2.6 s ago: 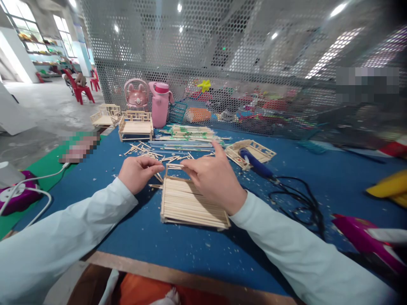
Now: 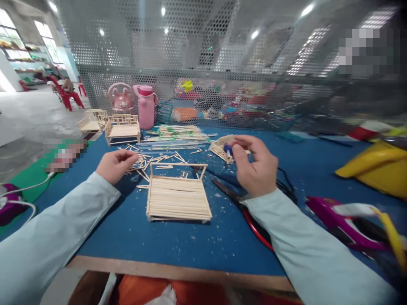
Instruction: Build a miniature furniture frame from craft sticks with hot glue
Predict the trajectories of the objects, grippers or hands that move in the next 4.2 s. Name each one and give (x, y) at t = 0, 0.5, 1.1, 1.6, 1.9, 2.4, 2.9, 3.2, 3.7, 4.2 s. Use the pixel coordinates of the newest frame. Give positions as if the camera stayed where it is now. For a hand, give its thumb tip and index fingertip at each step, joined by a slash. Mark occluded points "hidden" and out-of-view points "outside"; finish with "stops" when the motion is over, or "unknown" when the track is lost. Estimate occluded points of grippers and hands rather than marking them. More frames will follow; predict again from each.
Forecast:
left hand: (141, 159)/(138, 159) (139, 144)/(141, 145) (141, 156)/(140, 146) (151, 166)/(152, 158) (150, 166)/(154, 160) (152, 166)/(154, 161) (151, 165)/(153, 161) (155, 168)/(149, 149) (138, 155)/(137, 147) (129, 148)/(135, 144)
right hand: (236, 148)/(233, 139) (213, 159)/(208, 160) (211, 158)/(205, 163) (208, 162)/(206, 165) (206, 163)/(205, 166) (206, 162)/(205, 168) (206, 162)/(205, 169) (204, 161)/(205, 167) (221, 151)/(215, 154) (220, 153)/(214, 155)

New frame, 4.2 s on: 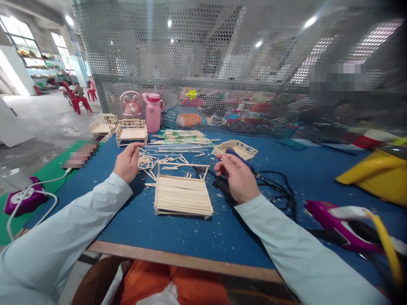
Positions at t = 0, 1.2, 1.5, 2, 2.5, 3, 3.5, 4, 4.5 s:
wooden stick furniture frame with one rail: (183, 193) (183, 193) (183, 193) (183, 193) (183, 193) (183, 193) (183, 193) (182, 193) (176, 186)
left hand: (138, 150)/(143, 146) (142, 155)/(147, 151) (151, 161)/(148, 158) (142, 152)/(145, 160) (145, 155)/(147, 158) (158, 164)/(159, 161) (157, 163)/(159, 163) (151, 175)/(158, 158) (147, 185)/(151, 166)
right hand: (221, 155)/(215, 157) (218, 159)/(213, 161) (216, 159)/(213, 160) (215, 160)/(213, 161) (216, 161)/(211, 161) (211, 165)/(208, 166) (209, 165)/(207, 168) (213, 219)/(226, 214) (204, 190)/(203, 186)

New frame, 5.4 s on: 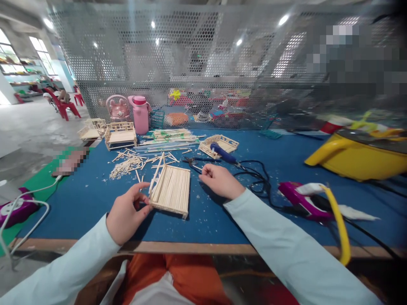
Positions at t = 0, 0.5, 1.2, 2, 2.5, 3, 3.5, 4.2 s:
wooden stick furniture frame with one rail: (171, 188) (172, 189) (170, 186) (193, 193) (197, 192) (179, 190) (174, 175) (166, 169)
left hand: (150, 204)/(150, 186) (151, 206)/(150, 204) (144, 204)/(152, 205) (168, 183)/(173, 172) (167, 172)/(172, 166) (152, 156)/(156, 154) (134, 173)/(141, 174) (139, 173)/(139, 177)
right hand: (201, 175)/(205, 178) (190, 187)/(198, 186) (181, 183)/(186, 189) (202, 187)/(212, 191) (206, 187)/(214, 191) (187, 184)/(196, 189) (183, 172)/(188, 174) (178, 169)/(180, 171)

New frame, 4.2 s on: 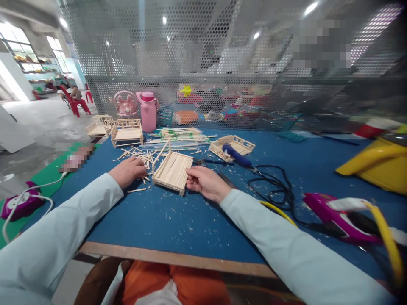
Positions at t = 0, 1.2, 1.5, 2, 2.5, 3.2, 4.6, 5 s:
thin wooden stick: (137, 191) (137, 191) (139, 187) (142, 182) (147, 179) (178, 197) (182, 214) (182, 214)
short wooden stick: hidden hidden hidden hidden hidden (185, 177) (189, 199) (186, 197)
left hand: (145, 173)/(144, 177) (141, 183)/(140, 182) (135, 182)/(135, 182) (139, 178)/(139, 181) (142, 176)/(147, 179) (189, 181)/(185, 183) (193, 185)/(181, 195) (184, 179)/(179, 207)
right hand: (186, 170)/(188, 173) (169, 211)/(172, 211) (171, 207)/(172, 200) (172, 207)/(179, 209) (171, 205)/(176, 199) (176, 211)/(184, 162) (188, 184)/(187, 191) (186, 187)/(188, 190)

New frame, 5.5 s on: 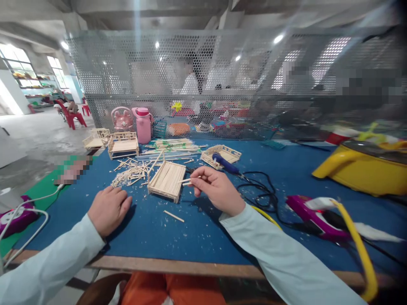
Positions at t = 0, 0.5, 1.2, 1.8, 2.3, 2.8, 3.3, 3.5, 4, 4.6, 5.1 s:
short wooden stick: (186, 180) (177, 201) (176, 195) (177, 196) (182, 198) (186, 186) (188, 178) (188, 179) hidden hidden (175, 196)
short wooden stick: (188, 184) (182, 204) (179, 195) (178, 196) (183, 199) (188, 187) (190, 178) (190, 179) hidden hidden (177, 197)
left hand: (132, 198)/(126, 207) (150, 203)/(146, 210) (190, 206)/(184, 210) (188, 203)/(184, 211) (181, 201)/(177, 207) (155, 193)/(159, 195) (156, 187)/(156, 190) (157, 187)/(158, 190) (154, 198)/(157, 197) (179, 194)/(180, 201) (174, 197)/(177, 198)
right hand: (191, 178)/(192, 179) (183, 198)/(186, 200) (182, 190)/(180, 185) (176, 199)/(180, 205) (180, 189)/(187, 196) (187, 176)/(191, 184) (189, 169)/(191, 173) (189, 169)/(191, 175) (176, 178)/(180, 186) (173, 185)/(179, 193) (174, 186)/(180, 194)

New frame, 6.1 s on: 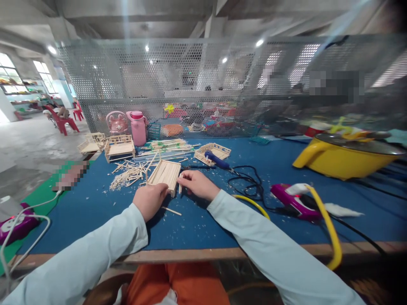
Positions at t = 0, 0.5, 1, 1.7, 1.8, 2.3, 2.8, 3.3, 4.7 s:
wooden stick furniture frame with one rail: (163, 175) (159, 173) (156, 171) stops
blue-handled cutters: (191, 168) (191, 168) (191, 168) (191, 168) (190, 170) (198, 156) (191, 144) (195, 145) (198, 149)
short wooden stick: (179, 189) (185, 197) (179, 192) (175, 180) (174, 178) (176, 186) (181, 168) (173, 171) (186, 178)
short wooden stick: (181, 190) (187, 199) (186, 199) (184, 196) stops
short wooden stick: hidden hidden hidden hidden hidden (191, 161) (194, 165) (188, 189) (188, 189)
left hand: (168, 190)/(166, 189) (170, 188)/(168, 187) (179, 195)/(177, 201) (177, 188)/(174, 192) (177, 188)/(175, 190) (180, 190)/(180, 199) (184, 169)/(185, 175) (176, 169)/(177, 176) (181, 180)/(184, 177)
right hand: (176, 180)/(182, 184) (176, 191)/(187, 194) (174, 190)/(188, 193) (189, 178)/(194, 180) (194, 180)/(198, 179) (200, 161)/(204, 162) (199, 155)/(204, 167) (202, 155)/(200, 163) (189, 173)/(187, 157)

